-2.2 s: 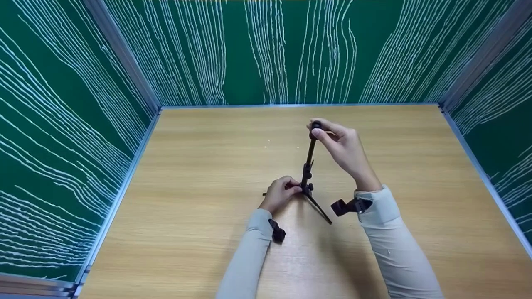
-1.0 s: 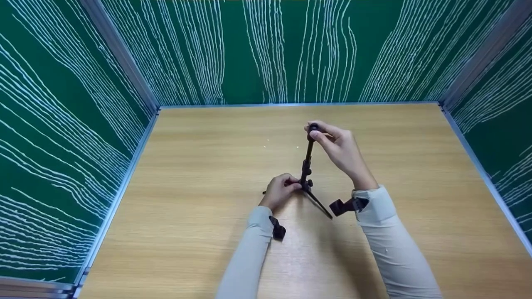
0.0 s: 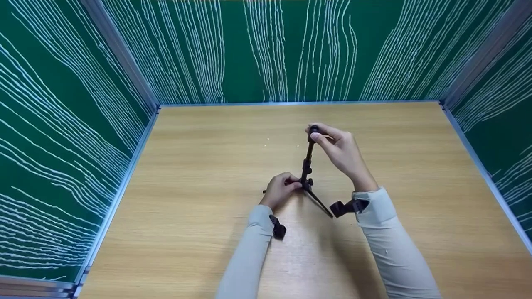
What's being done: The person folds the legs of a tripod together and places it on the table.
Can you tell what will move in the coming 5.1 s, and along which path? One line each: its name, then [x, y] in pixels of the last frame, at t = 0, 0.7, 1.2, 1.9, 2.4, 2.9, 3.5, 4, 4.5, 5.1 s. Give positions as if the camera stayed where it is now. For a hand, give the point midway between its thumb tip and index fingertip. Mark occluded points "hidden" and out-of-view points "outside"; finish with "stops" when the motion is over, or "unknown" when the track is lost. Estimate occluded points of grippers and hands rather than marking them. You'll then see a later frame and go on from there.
right hand: [320, 129] [319, 132] [318, 137] [316, 143] [316, 147] stops

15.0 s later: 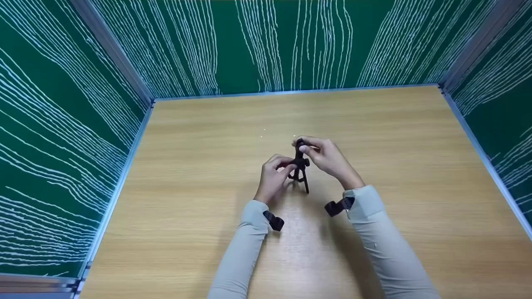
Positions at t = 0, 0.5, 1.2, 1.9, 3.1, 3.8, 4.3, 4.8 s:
left hand: [306, 161] [306, 160] [305, 159] [304, 160] [299, 170] stops
right hand: [307, 144] [306, 141] [304, 141] [310, 139] [317, 170] [315, 180] stops

